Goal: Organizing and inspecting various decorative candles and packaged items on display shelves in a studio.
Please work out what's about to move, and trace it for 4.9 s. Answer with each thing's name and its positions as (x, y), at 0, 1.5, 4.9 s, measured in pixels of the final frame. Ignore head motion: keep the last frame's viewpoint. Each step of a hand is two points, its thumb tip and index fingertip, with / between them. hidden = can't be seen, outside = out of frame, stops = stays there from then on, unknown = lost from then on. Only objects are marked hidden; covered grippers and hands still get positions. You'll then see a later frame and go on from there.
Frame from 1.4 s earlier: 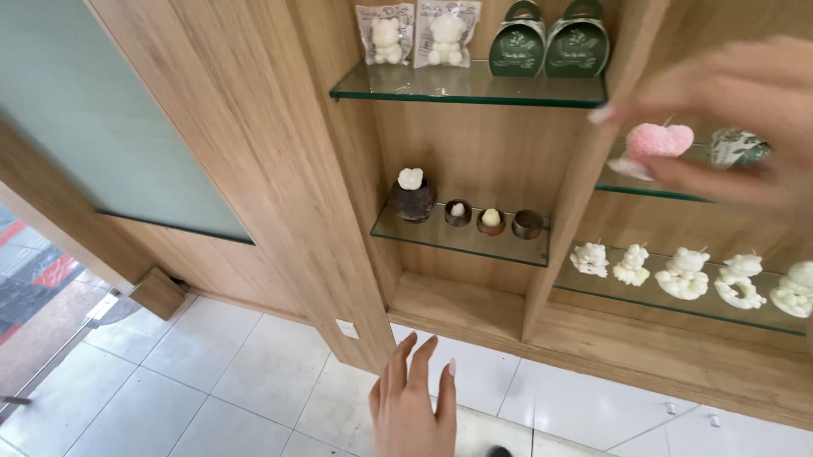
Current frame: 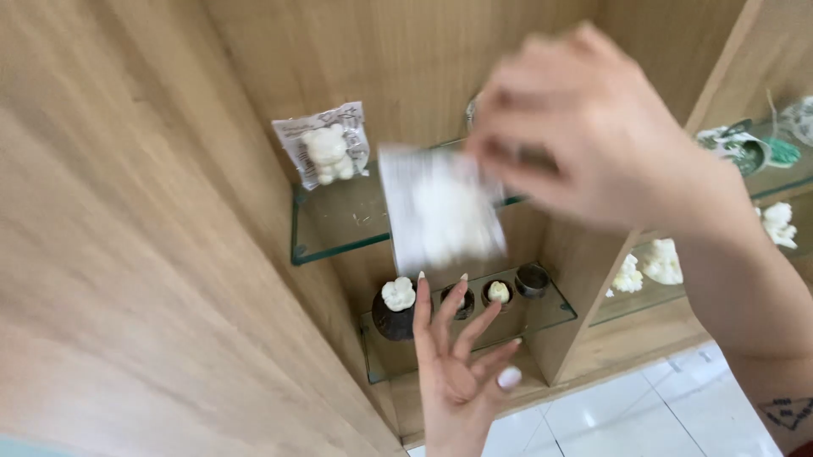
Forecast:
white bear candle in clear bag: (441, 213) (462, 373) (474, 363)
green leaf-patterned gift box: (526, 102) (526, 102) (501, 75)
white bear candle in clear bag: (325, 149) (330, 140) (356, 150)
left hand: (513, 367)/(432, 290) (493, 392)/(469, 339) (506, 375)/(481, 329)
right hand: (475, 169)/(490, 159) (354, 103)/(342, 92) (493, 35)/(480, 34)

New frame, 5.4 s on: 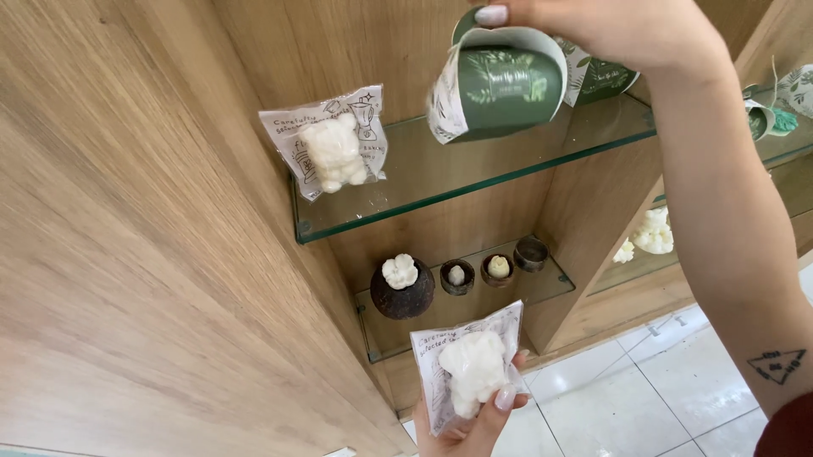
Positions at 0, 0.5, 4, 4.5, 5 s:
white bear candle in clear bag: (471, 367) (467, 368) (471, 356) (549, 264) (523, 78)
green leaf-patterned gift box: (498, 84) (466, 111) (450, 129) (450, 129) (432, 120)
left hand: (504, 380)/(476, 330) (501, 382)/(475, 333) (513, 371)/(488, 319) (592, 325)/(534, 237) (433, 158)/(411, 22)
right hand: (496, 6)/(491, 7) (470, 46)/(469, 36) (616, 72)/(590, 51) (598, 223)/(587, 214) (545, 35)/(541, 32)

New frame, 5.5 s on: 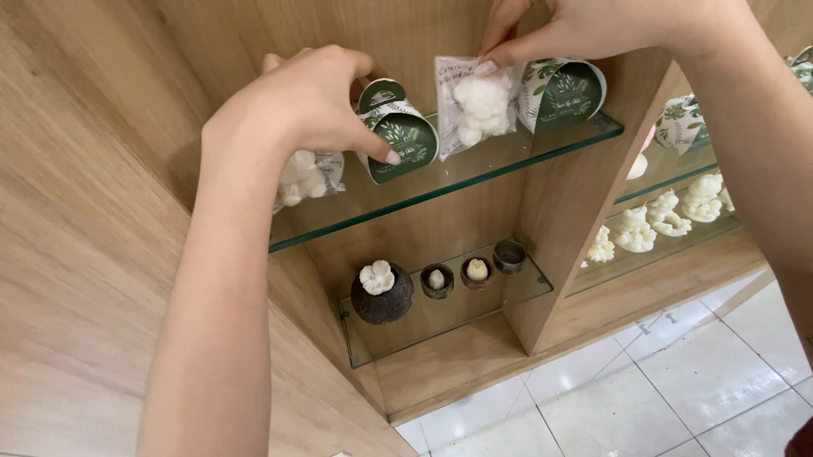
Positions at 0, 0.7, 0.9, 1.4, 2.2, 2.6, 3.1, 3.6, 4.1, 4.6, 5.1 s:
green leaf-patterned gift box: (396, 137) (394, 138) (395, 137) (396, 137) (394, 141) (391, 152) (412, 158) stops
green leaf-patterned gift box: (561, 93) (561, 93) (561, 93) (561, 93) (561, 93) (561, 93) (573, 100) (585, 105) (614, 118) (607, 113) (601, 108)
left hand: (382, 170)/(371, 96) (376, 170)/(374, 103) (378, 171)/(373, 102) (380, 173)/(373, 103) (380, 177)/(372, 109) (389, 155)/(371, 75) (383, 130)/(352, 39) (396, 148)/(363, 74) (370, 295)/(340, 226) outside outside
right hand: (491, 67)/(496, 55) (489, 87)/(497, 64) (489, 99)/(492, 58) (488, 102)/(475, 50) (488, 98)/(468, 50) (556, 107)/(510, 30) (575, 121)/(524, 67) (583, 125)/(530, 46) (624, 133)/(567, 70) outside outside

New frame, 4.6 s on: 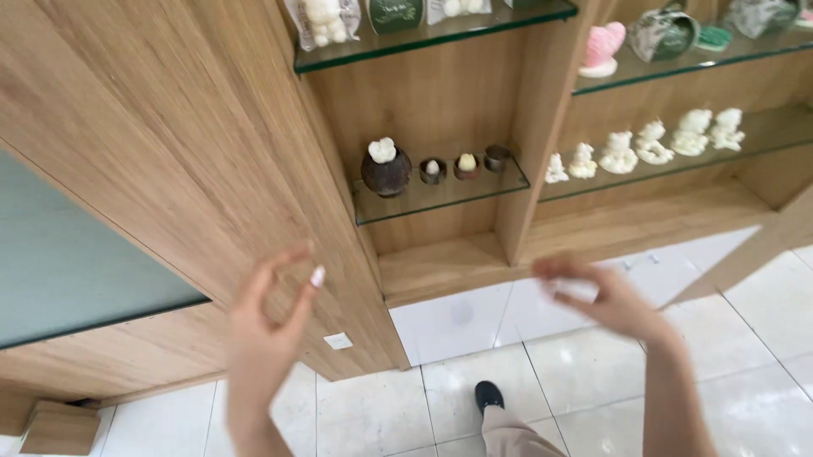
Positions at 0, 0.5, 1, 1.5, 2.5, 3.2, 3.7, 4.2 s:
left hand: (318, 283)/(310, 252) (363, 387)/(367, 378) (490, 413)/(490, 393) outside/(468, 446) (490, 429)/(487, 407) outside/(483, 456) unknown
right hand: (552, 300)/(542, 275) (592, 397)/(589, 369) outside/(722, 446) outside outside outside outside outside

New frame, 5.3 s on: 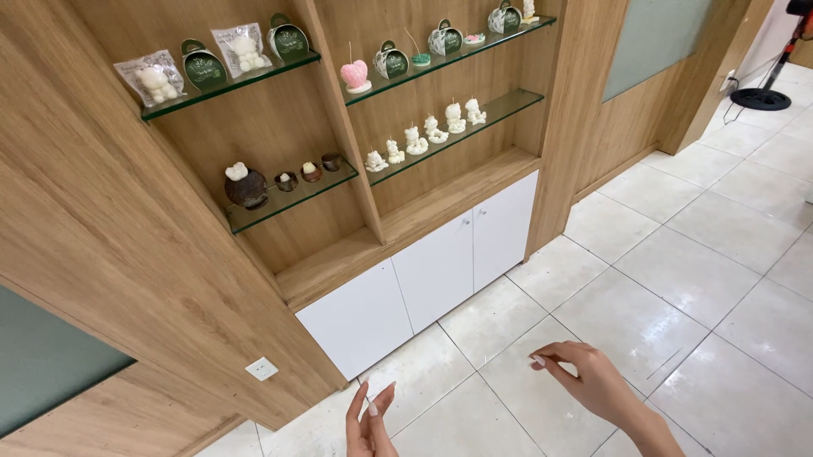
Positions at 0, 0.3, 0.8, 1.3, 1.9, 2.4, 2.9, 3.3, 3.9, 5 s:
left hand: (368, 406)/(366, 387) (369, 405)/(370, 385) (422, 363)/(420, 343) (537, 303)/(532, 276) (545, 322)/(530, 293) (524, 334)/(509, 305) (470, 367)/(455, 339) (450, 374)/(434, 348) (462, 363)/(447, 329) (519, 315)/(499, 309)
right hand: (542, 362)/(532, 356) (543, 363)/(535, 356) (596, 322)/(588, 318) (698, 276)/(688, 275) (644, 267)/(635, 267) (607, 282)/(598, 284) (573, 296)/(565, 296) (574, 298)/(566, 296) (602, 303)/(596, 303) (646, 287)/(638, 284)

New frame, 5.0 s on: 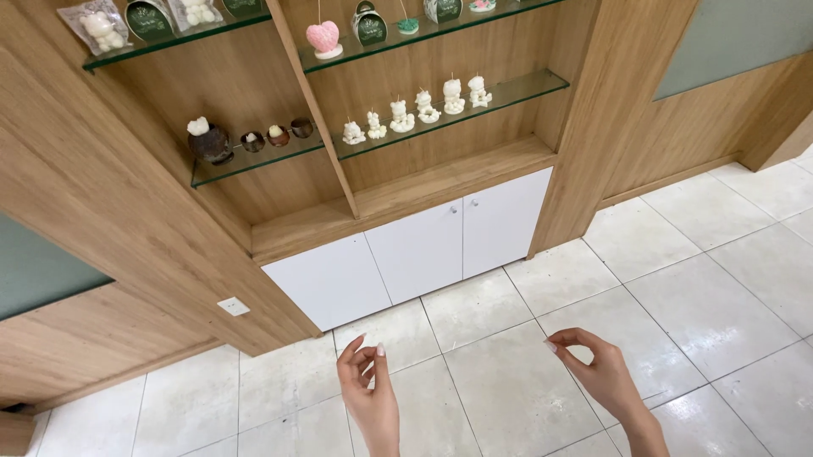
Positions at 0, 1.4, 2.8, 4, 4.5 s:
left hand: (377, 349)/(364, 337) (449, 235)/(443, 227) (401, 237)/(398, 238) (489, 223)/(469, 205) unknown
right hand: (557, 350)/(552, 344) (624, 244)/(618, 243) (549, 167)/(541, 165) (573, 113)/(542, 104) (636, 102)/(614, 77)

